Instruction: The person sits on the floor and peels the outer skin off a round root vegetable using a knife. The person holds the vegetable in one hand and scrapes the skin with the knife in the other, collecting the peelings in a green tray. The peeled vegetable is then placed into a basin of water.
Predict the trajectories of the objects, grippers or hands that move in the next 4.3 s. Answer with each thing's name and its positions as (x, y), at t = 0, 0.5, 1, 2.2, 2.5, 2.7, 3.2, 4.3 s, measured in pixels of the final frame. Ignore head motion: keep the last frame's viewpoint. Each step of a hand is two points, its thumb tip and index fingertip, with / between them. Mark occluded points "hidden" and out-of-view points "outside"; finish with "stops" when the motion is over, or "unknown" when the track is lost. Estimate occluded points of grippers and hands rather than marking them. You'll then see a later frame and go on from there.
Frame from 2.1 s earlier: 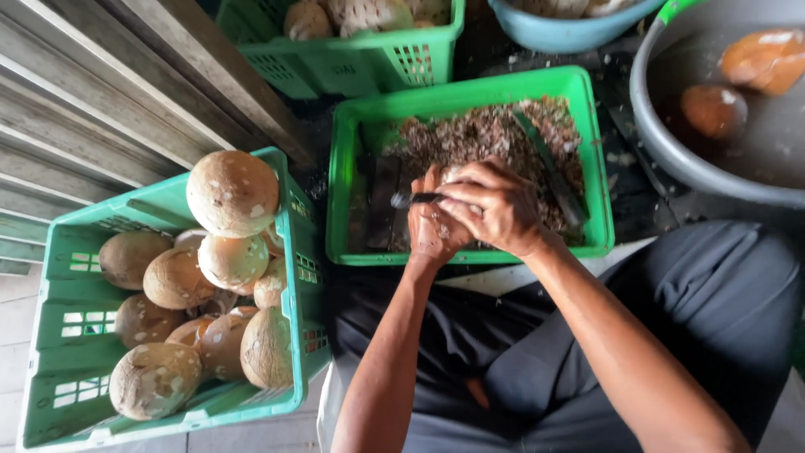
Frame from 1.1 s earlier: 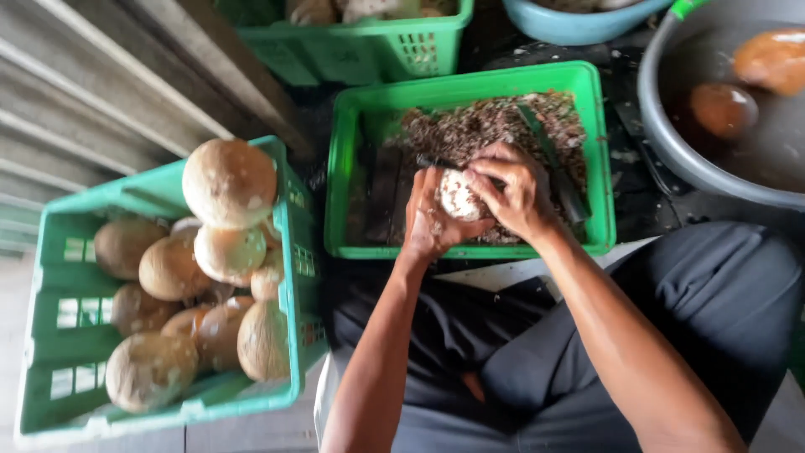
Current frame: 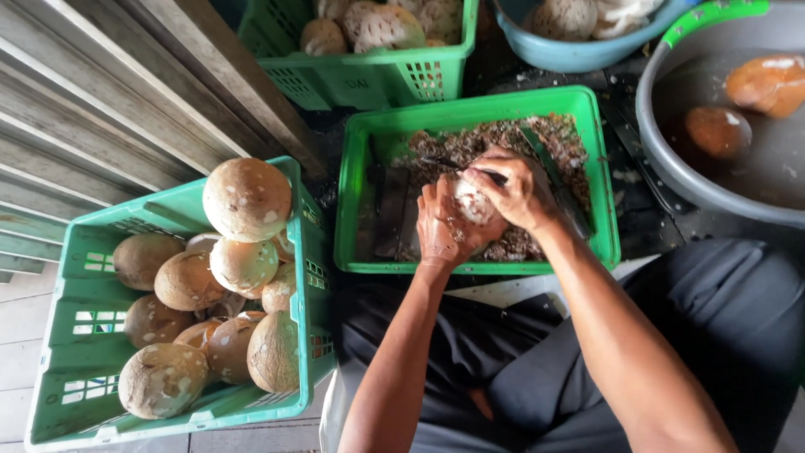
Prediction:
small dark peeling knife: (458, 169) (470, 166) (484, 163) (475, 163) (458, 165) (455, 175) (486, 166) (425, 187)
left hand: (497, 234)/(446, 173) (500, 229)/(448, 173) (500, 220)/(439, 171) (492, 218)/(438, 170) (498, 221)/(434, 172) (494, 218)/(436, 177) (495, 218)/(431, 171) (496, 229)/(447, 175)
right hand: (461, 173)/(462, 171) (471, 173)/(474, 170) (491, 168)/(490, 164) (480, 163)/(479, 160) (467, 167)/(467, 165) (454, 177)/(456, 178) (486, 167)/(495, 163) (445, 190)/(443, 188)

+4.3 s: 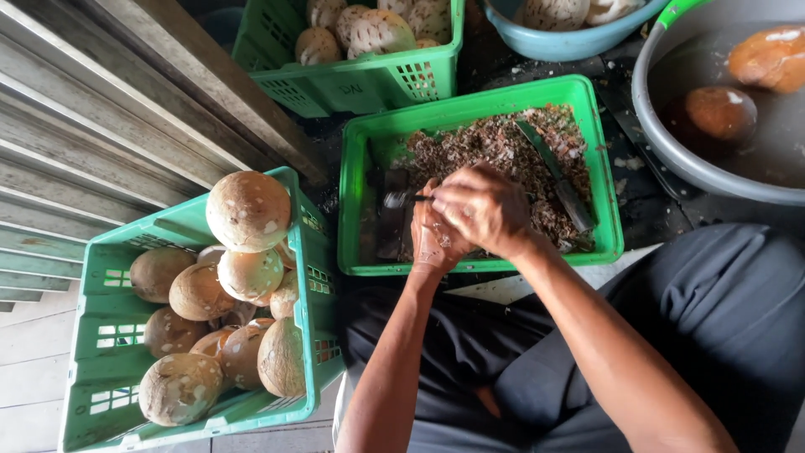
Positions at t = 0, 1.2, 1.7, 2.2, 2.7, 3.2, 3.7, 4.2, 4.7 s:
small dark peeling knife: (421, 198) (464, 182) (469, 176) (468, 177) (461, 177) (463, 176) (454, 177) (462, 182) (495, 164)
left hand: (496, 236)/(446, 185) (493, 228)/(436, 182) (492, 231)/(437, 186) (490, 224)/(438, 185) (485, 227)/(444, 179) (493, 227)/(441, 174) (491, 229)/(444, 183) (491, 232)/(444, 184) (475, 257)/(473, 177)
right hand: (441, 200)/(440, 198) (474, 186)/(475, 183) (470, 189)/(473, 189) (472, 186)/(474, 186) (464, 194)/(464, 198) (464, 187)/(465, 189) (450, 183)/(453, 177) (467, 195)/(471, 195) (502, 177)/(497, 177)

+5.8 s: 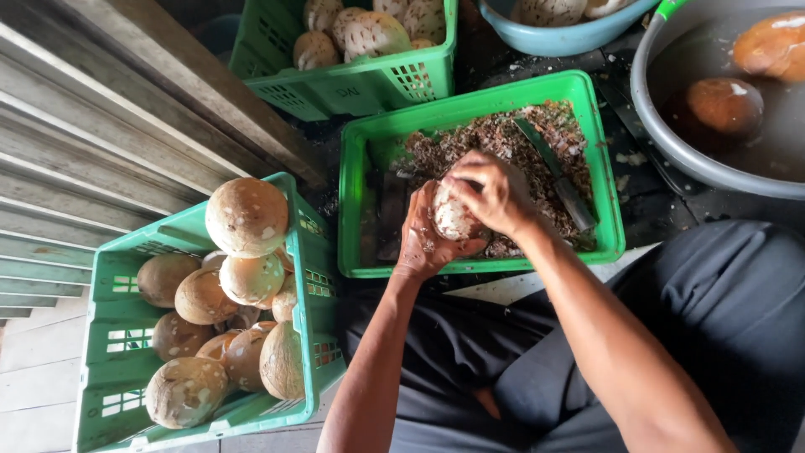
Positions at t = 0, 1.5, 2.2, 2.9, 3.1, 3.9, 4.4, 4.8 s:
partly peeled round brown-and-white vegetable: (458, 213) (456, 206) (450, 200) (457, 207) (457, 199) (452, 208) (453, 191) (455, 210)
small dark peeling knife: (445, 177) (443, 170) (438, 171) (432, 184) (438, 176) (427, 187) (429, 166) (435, 183)
left hand: (479, 248)/(439, 188) (478, 241)/(430, 184) (481, 232)/(431, 190) (486, 225)/(436, 177) (487, 227)/(431, 176) (485, 232)/(438, 177) stops
right hand: (442, 186)/(442, 187) (440, 180)/(444, 179) (454, 188)/(455, 188) (443, 191)/(444, 186) (456, 177)/(462, 183) (446, 193)/(447, 189) (445, 184)/(450, 184) (444, 191)/(447, 189)

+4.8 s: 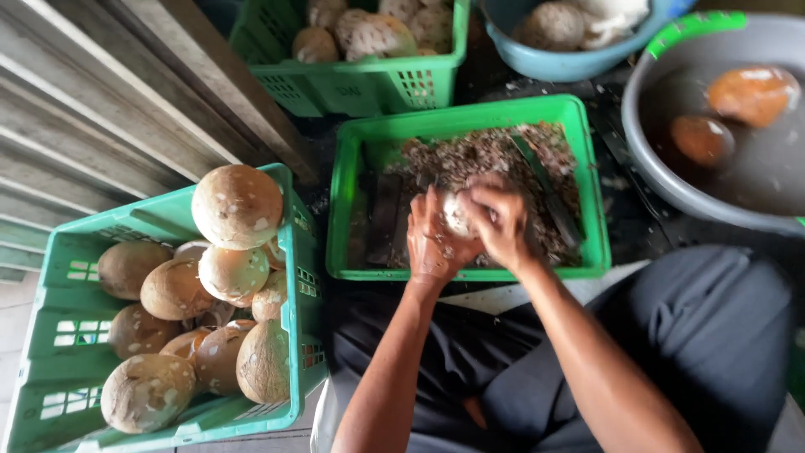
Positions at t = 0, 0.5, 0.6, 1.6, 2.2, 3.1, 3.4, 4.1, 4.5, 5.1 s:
small dark peeling knife: (450, 185) (498, 177) (507, 178) (417, 215) (453, 181) (453, 186) (441, 178) (445, 188) (481, 166) (430, 192)
left hand: (486, 240)/(445, 192) (482, 251)/(430, 175) (484, 250)/(435, 177) (486, 237)/(432, 185) (483, 227)/(426, 184) (488, 235)/(434, 180) (487, 234)/(433, 178) (485, 234)/(434, 188) (487, 232)/(434, 183) (484, 237)/(441, 189)
right hand: (458, 193)/(461, 192) (502, 190)/(499, 190) (506, 187)/(502, 188) (443, 204)/(443, 206) (463, 192)/(463, 192) (456, 184)/(461, 189) (455, 193)/(455, 191) (453, 203)/(456, 200) (488, 177)/(488, 179) (448, 186)/(452, 188)

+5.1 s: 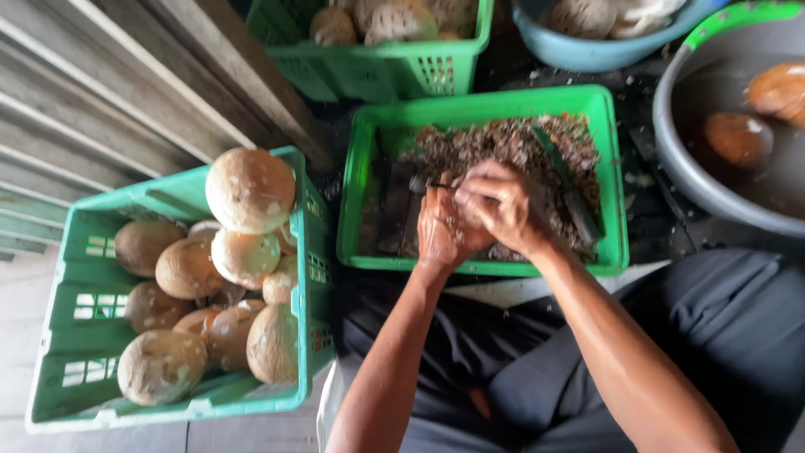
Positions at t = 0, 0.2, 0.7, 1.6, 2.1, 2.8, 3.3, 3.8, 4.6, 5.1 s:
small dark peeling knife: (443, 186) (456, 185) (457, 172) (505, 161) (519, 159) (465, 165) (475, 168) (506, 151) (457, 169) (498, 166)
left hand: (497, 232)/(454, 182) (500, 233)/(451, 170) (502, 233)/(455, 178) (500, 230)/(449, 172) (505, 231)/(444, 165) (500, 228)/(453, 174) (500, 227)/(450, 170) (496, 230)/(443, 166) (495, 228)/(454, 176) (502, 235)/(444, 166)
right hand: (461, 180)/(465, 182) (473, 178)/(475, 178) (469, 177)/(471, 174) (507, 174)/(503, 178) (523, 171)/(519, 176) (471, 176)/(473, 174) (479, 181)/(477, 178) (506, 170)/(500, 171) (465, 191)/(466, 186) (507, 178)/(501, 179)

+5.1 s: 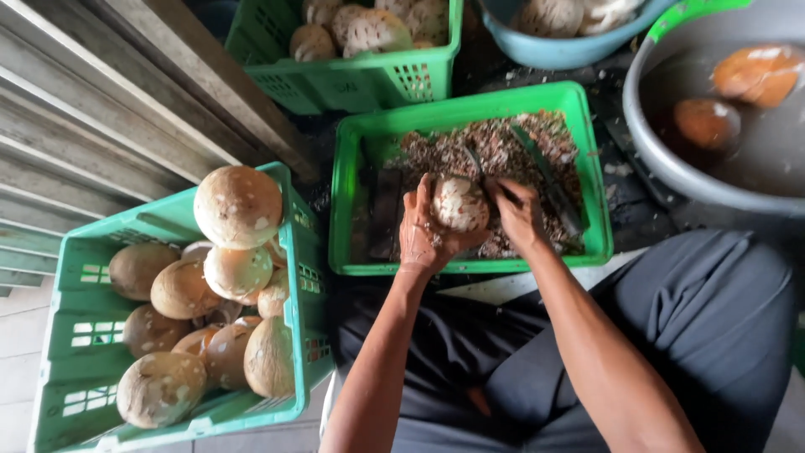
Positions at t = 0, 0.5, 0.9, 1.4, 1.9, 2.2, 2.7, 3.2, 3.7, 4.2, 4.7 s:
small dark peeling knife: (479, 170) (419, 206) (457, 166) (476, 169) (420, 201) (491, 163) (432, 183) (419, 177) (440, 172) (444, 172) (497, 151)
left hand: (486, 237)/(426, 173) (485, 233)/(429, 181) (486, 234)/(428, 180) (483, 230)/(427, 182) (479, 227)/(424, 182) (470, 243)/(431, 171) (483, 231)/(435, 176) (480, 227)/(432, 179) (484, 230)/(432, 177) (483, 230)/(429, 179) (490, 230)/(431, 179)
right hand: (489, 181)/(484, 183) (444, 192)/(442, 196) (458, 174)/(463, 172) (488, 175)/(480, 180) (438, 196)/(439, 192) (492, 169)/(493, 178) (455, 184)/(456, 182) (439, 181)/(442, 178) (449, 177)/(452, 177) (452, 180)/(454, 175) (493, 167)/(486, 173)

